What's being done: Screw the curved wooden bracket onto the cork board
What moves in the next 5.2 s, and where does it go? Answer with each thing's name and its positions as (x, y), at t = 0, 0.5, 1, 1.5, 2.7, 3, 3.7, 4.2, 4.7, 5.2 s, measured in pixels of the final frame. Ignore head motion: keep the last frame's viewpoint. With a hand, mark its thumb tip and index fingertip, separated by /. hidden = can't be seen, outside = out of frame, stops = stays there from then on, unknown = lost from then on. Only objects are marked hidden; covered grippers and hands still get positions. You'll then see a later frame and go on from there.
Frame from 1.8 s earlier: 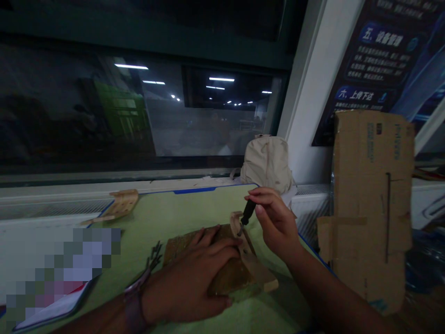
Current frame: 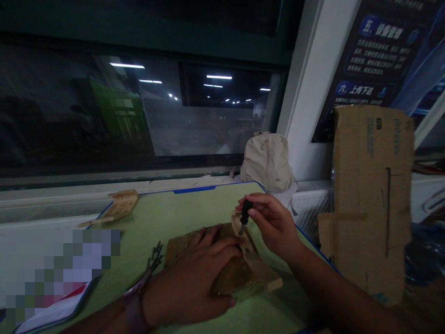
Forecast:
right hand: (249, 210)/(246, 201) (253, 206)/(248, 199) (257, 202)/(252, 198) (251, 204)/(254, 195) (248, 203)/(259, 196) (260, 200)/(256, 196) (254, 203)/(252, 193) (248, 203)/(255, 196) (246, 208)/(251, 201) (247, 197)/(251, 195)

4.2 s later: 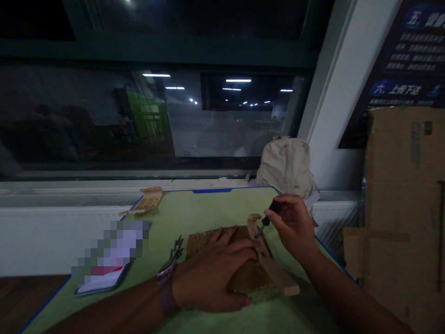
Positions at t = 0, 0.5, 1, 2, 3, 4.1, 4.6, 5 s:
small black-handled screwdriver: (268, 218) (268, 219) (265, 214) (259, 218) (263, 212) (262, 213) (262, 211) (259, 214)
left hand: (246, 314)/(262, 263) (242, 314)/(260, 264) (246, 312)/(261, 265) (250, 298)/(260, 264) (256, 288)/(266, 260) (242, 301)/(261, 262) stops
right hand: (265, 208)/(273, 202) (264, 213)/(269, 206) (265, 203)/(269, 200) (261, 203)/(260, 202) (269, 199)/(267, 200) (273, 199)/(264, 200) (266, 204)/(256, 199) (260, 204)/(253, 195)

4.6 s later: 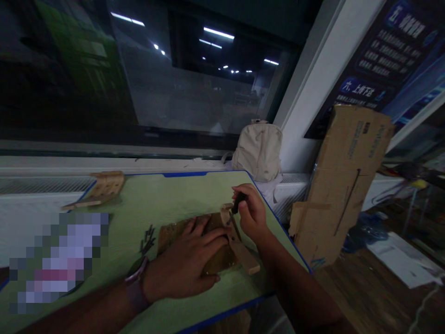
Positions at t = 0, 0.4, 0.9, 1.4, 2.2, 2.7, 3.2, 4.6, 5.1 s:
small black-handled screwdriver: (236, 206) (233, 207) (231, 212) (237, 212) (232, 210) (234, 212) (239, 211) (234, 209) (228, 214)
left hand: (213, 278)/(230, 244) (212, 279)/(229, 244) (215, 281)/(230, 243) (221, 286)/(229, 242) (223, 282)/(230, 243) (223, 283)/(231, 240) stops
right hand: (240, 200)/(231, 192) (234, 198)/(229, 189) (240, 207)/(226, 192) (239, 200)/(233, 188) (240, 200)/(231, 186) (235, 203)/(231, 191) (237, 196)/(238, 192) (231, 199)/(233, 193) (235, 209)/(222, 195)

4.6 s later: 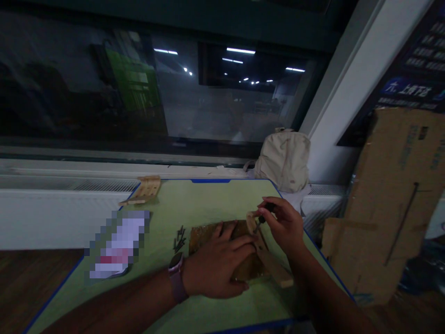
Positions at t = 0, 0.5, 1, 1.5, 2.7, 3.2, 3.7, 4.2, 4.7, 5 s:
left hand: (250, 294)/(257, 253) (249, 296)/(257, 253) (248, 295)/(257, 254) (248, 294)/(257, 253) (242, 287)/(257, 253) stops
right hand: (259, 207)/(261, 201) (265, 217)/(252, 202) (267, 207)/(261, 202) (262, 207)/(266, 197) (267, 211)/(255, 199) (266, 213)/(257, 207) (255, 214)/(254, 202) (261, 214)/(256, 206) (269, 212)/(258, 204) (262, 210)/(264, 204)

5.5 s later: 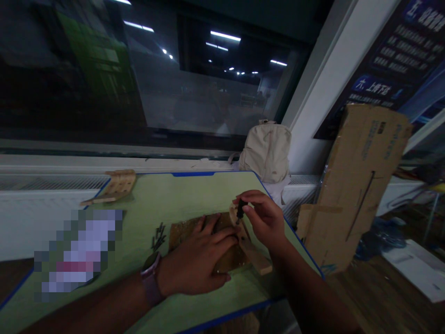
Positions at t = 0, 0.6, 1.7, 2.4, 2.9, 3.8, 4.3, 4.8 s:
right hand: (243, 206)/(241, 201) (252, 196)/(244, 194) (243, 209)/(236, 206) (246, 203)/(242, 199) (255, 195)/(250, 194) (251, 202)/(243, 196) (246, 199)/(246, 195) (246, 206)/(235, 202)

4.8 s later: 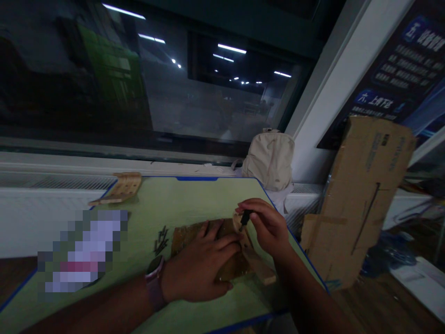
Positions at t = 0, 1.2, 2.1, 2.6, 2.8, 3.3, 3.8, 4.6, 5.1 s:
right hand: (250, 213)/(240, 208) (252, 207)/(248, 201) (249, 210)/(249, 203) (255, 211)/(242, 203) (248, 213)/(239, 204) (254, 204)/(251, 199) (251, 206)/(254, 203) (249, 204)/(253, 201) (254, 205)/(249, 198)

